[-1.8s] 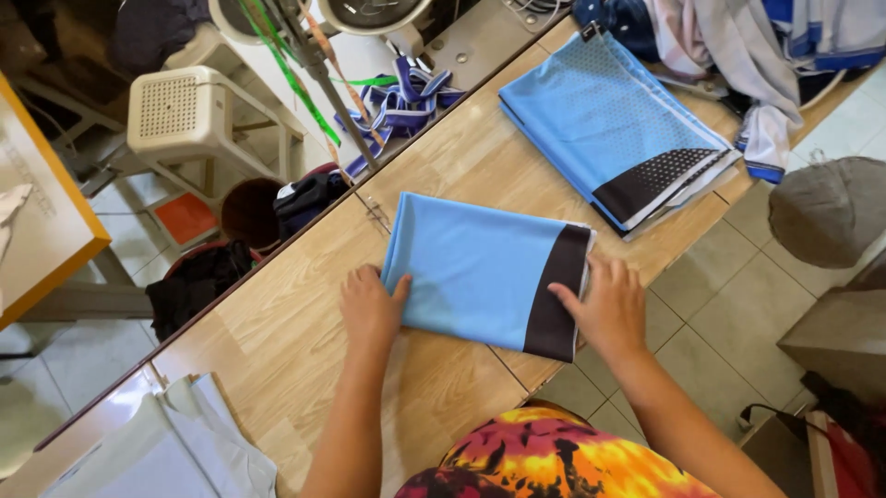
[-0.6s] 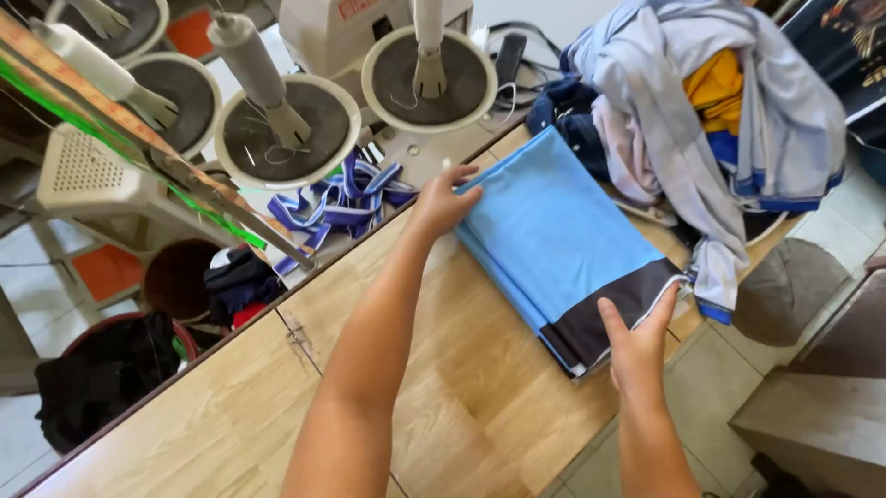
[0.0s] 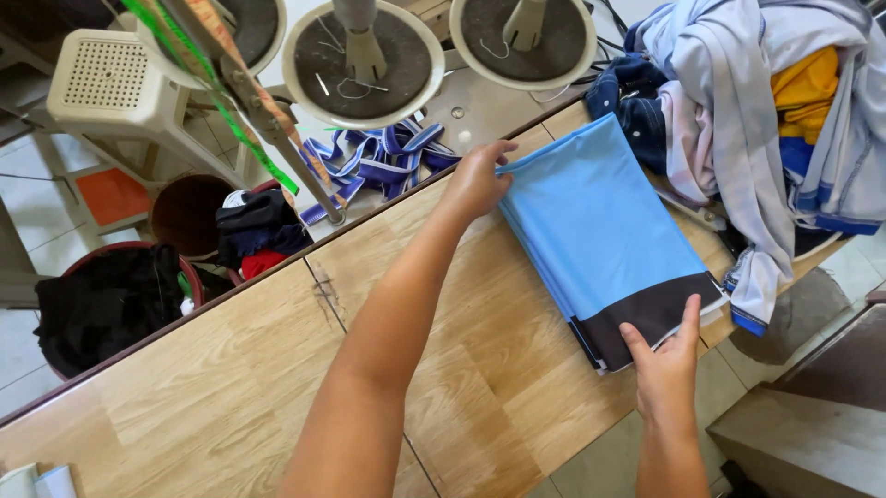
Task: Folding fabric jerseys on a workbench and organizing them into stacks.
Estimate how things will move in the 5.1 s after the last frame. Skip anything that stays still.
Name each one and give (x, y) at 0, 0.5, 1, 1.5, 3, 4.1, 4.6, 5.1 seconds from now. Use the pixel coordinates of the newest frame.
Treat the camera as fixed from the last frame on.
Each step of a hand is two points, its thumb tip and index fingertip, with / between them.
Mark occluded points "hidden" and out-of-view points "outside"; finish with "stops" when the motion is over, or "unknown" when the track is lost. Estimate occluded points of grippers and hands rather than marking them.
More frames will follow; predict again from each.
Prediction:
folded light blue jersey with black band: (604, 238) (564, 246) stops
light blue jersey panel with SAMODA INC. print: outside outside outside outside outside outside (91, 457) (159, 371)
left hand: (505, 177)/(515, 146) (535, 319)/(544, 264) outside outside outside outside unknown
right hand: (625, 324)/(699, 297) (571, 366)/(584, 346) outside outside outside unknown

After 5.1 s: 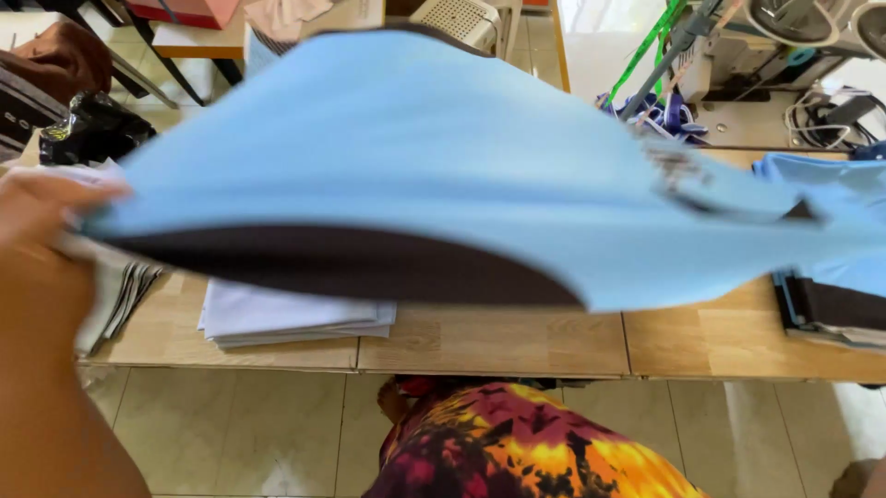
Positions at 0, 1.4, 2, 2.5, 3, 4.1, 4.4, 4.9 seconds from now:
light blue jersey panel with SAMODA INC. print: (457, 180) (494, 252) (481, 262) (427, 104) (472, 234) (476, 265) (473, 259) (467, 243)
left hand: (91, 208)/(107, 194) (239, 289)/(241, 286) (215, 225)/(208, 226) outside (198, 296)/(200, 292) (261, 190)/(265, 185) (263, 192)/(263, 181) (243, 167)/(243, 163)

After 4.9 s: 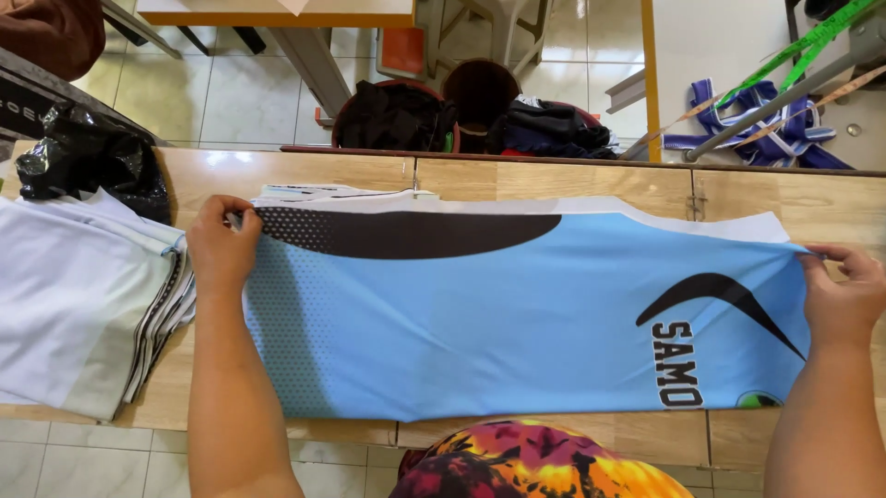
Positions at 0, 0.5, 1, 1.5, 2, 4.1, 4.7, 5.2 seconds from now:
light blue jersey panel with SAMODA INC. print: (519, 315) (507, 311) (508, 316) (506, 313) (522, 306) (523, 273) stops
plain light blue jersey panel with black curves: (80, 302) (80, 302) (80, 302) (80, 302) (80, 302) (80, 302) (30, 307) (8, 308)
left hand: (247, 215)/(246, 210) (250, 208)/(254, 196) (262, 211)/(263, 196) (262, 214)/(263, 198) (257, 204)/(258, 187) (151, 350)/(129, 349) (126, 357)/(111, 351) (86, 357)/(92, 357)
right hand: (804, 251)/(812, 243) (784, 238)/(789, 228) (740, 224)/(747, 204) (611, 210)/(613, 208) (615, 224)/(616, 210) unknown

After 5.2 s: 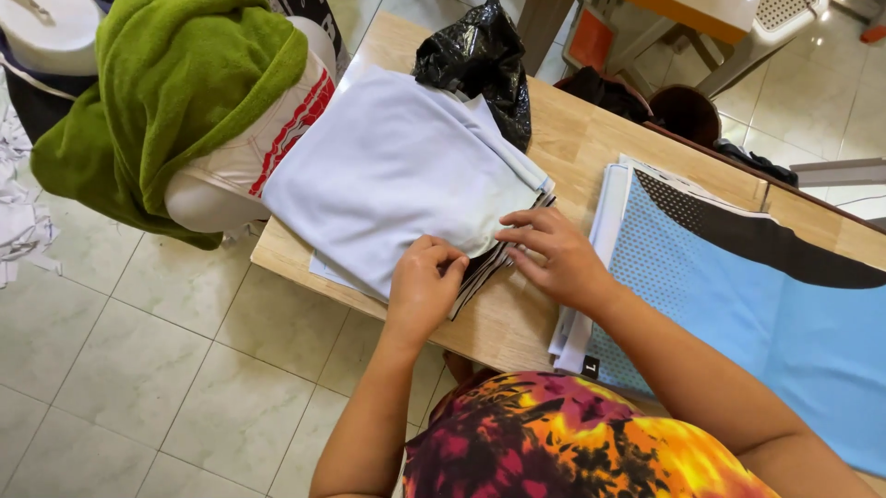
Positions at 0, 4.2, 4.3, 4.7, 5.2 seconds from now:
plain light blue jersey panel with black curves: (401, 183) (755, 335) (752, 339) (807, 331) (797, 331)
left hand: (465, 261)/(462, 262) (653, 139)/(641, 140) (660, 139)/(643, 147) (680, 140)/(671, 141) (683, 141)/(674, 140)

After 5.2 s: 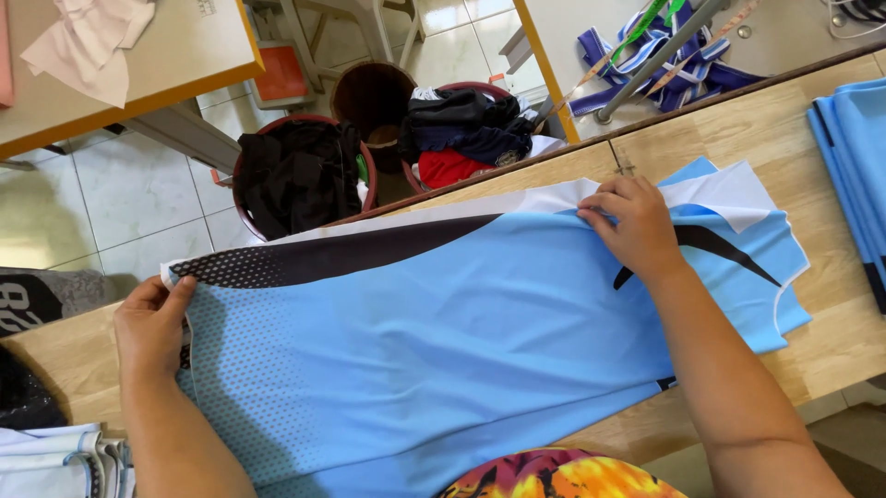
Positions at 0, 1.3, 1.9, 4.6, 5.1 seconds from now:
plain light blue jersey panel with black curves: (464, 332) (465, 319) (462, 322) (445, 398) (459, 395)
left hand: (188, 280)/(189, 279) (189, 271)/(188, 281) (200, 274)/(188, 280) outside outside
right hand: (579, 211)/(581, 202) (583, 176)/(586, 172) (722, 218)/(733, 214) unknown

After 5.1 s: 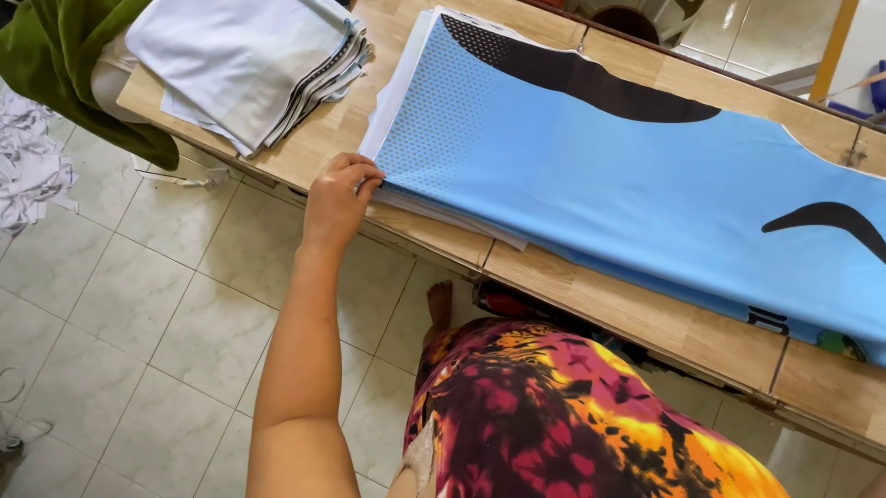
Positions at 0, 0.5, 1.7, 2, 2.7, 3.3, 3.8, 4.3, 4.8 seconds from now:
light blue jersey panel with SAMODA INC. print: (651, 285) (651, 285) (651, 285) (651, 285) (577, 248) (577, 145) (689, 167) (728, 244) (794, 263)
plain light blue jersey panel with black curves: (637, 173) (638, 181) (650, 194) (647, 187) (599, 160) (587, 122) (691, 156) (740, 238) (811, 257)
left hand: (379, 181)/(380, 179) (380, 183)/(384, 176) (376, 191)/(382, 182) (366, 179)/(375, 174) (357, 168)/(355, 162) (452, 65)/(458, 74) outside (838, 157)/(840, 106) outside

